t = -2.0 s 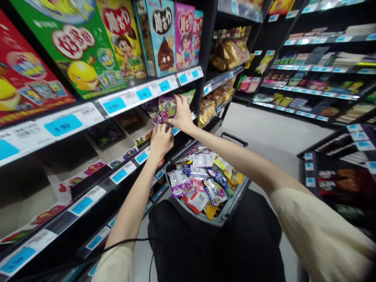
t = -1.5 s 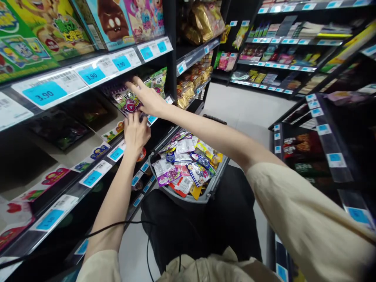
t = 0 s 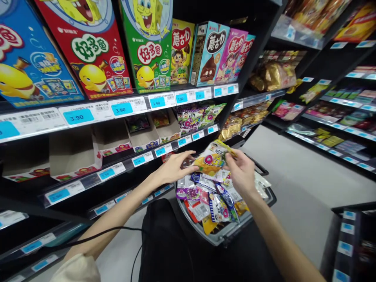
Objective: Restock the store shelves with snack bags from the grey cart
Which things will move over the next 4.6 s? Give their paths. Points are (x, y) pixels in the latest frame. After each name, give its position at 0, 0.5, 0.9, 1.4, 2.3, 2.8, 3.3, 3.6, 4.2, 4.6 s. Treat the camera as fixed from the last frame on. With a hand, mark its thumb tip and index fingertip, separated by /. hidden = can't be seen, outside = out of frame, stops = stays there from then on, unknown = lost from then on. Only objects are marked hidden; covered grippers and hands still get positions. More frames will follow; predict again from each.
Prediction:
yellow QQ candy bag: (211, 158) (188, 143) (175, 122) (164, 124) hidden hidden (158, 111) stops
left hand: (197, 167)/(196, 154) (184, 155)/(185, 148) (171, 144)/(169, 136) (168, 144)/(169, 141) (167, 145)/(167, 144) (158, 156)/(146, 161) (169, 145)/(169, 139) (170, 145)/(167, 139) (175, 146)/(172, 133) (175, 145)/(170, 134)
right hand: (225, 153)/(224, 152) (178, 154)/(189, 139) (162, 128)/(179, 111) (162, 126)/(170, 124) (163, 129)/(165, 127) unknown

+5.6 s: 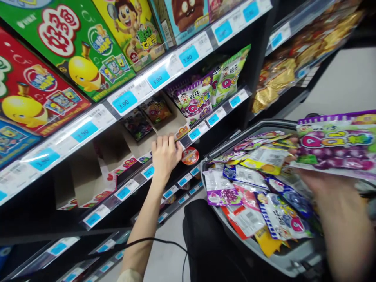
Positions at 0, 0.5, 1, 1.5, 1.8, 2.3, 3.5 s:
purple grape QQ candy bag: (338, 146) (328, 155) (333, 155) (335, 154) (337, 154) (330, 156) (332, 156)
right hand: (335, 137)/(296, 128) outside/(327, 128) outside/(335, 129) outside/(337, 131) outside/(342, 129) outside/(339, 129) outside/(333, 131)

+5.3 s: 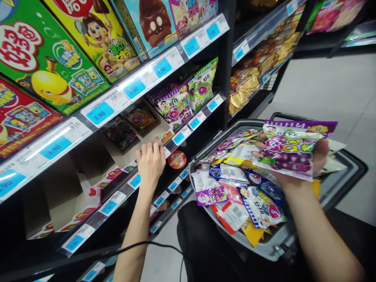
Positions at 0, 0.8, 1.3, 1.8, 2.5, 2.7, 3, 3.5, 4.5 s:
purple grape QQ candy bag: (292, 150) (291, 149) (291, 150) (290, 148) (264, 157) (259, 158) (254, 159) (253, 157) (261, 149)
left hand: (162, 147)/(157, 138) (162, 148)/(158, 138) (162, 148)/(158, 139) (163, 148)/(158, 138) (163, 149)/(159, 139) (162, 149)/(159, 139) (162, 148)/(159, 140) (161, 149)/(159, 138) (185, 124)/(185, 105)

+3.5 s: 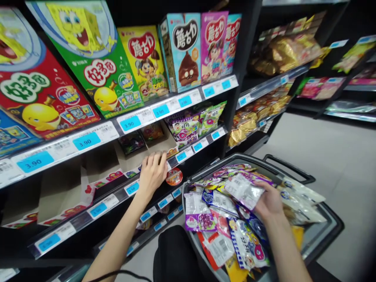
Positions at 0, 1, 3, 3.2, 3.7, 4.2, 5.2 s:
purple grape QQ candy bag: (245, 190) (253, 184) (181, 115) (180, 117) (182, 119) (178, 121) hidden
left hand: (164, 162)/(165, 152) (191, 145)/(195, 130) (193, 144)/(197, 141) (194, 144)/(197, 140) (194, 145)/(197, 142) (194, 144)/(195, 141) (194, 147)/(201, 139)
right hand: (252, 183)/(246, 171) (256, 181)/(252, 171) (178, 115)/(180, 113) (186, 132)/(185, 118) (195, 129)/(187, 121) (188, 132)/(181, 121) (231, 172)/(222, 159)

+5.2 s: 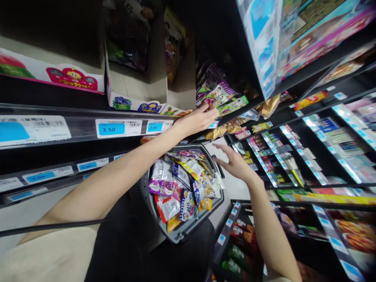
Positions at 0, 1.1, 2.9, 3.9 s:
purple grape QQ candy bag: (216, 96) (215, 96) (207, 104) (215, 93)
left hand: (204, 123)/(213, 119) (205, 124)/(212, 120) (208, 120)/(213, 120) (205, 119)/(220, 108)

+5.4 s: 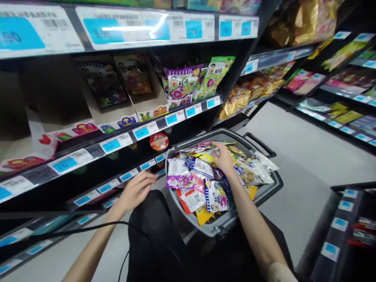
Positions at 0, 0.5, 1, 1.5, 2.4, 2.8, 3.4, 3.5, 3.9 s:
purple grape QQ candy bag: (203, 147) (223, 138) (170, 168) (165, 175) (171, 173) (196, 167) (161, 177) stops
left hand: (151, 183)/(157, 184) (144, 194)/(142, 195) (173, 178)/(170, 165) (167, 189)/(162, 181) (160, 190)/(163, 186) (155, 182)/(163, 183) (150, 187)/(157, 184) (151, 190)/(156, 183) (152, 186)/(149, 180)
right hand: (213, 150)/(210, 142) (232, 138)/(232, 136) (180, 155)/(182, 152) (171, 163)/(172, 164) (174, 162)/(176, 162) (193, 159)/(188, 164) (168, 165)/(171, 168) stops

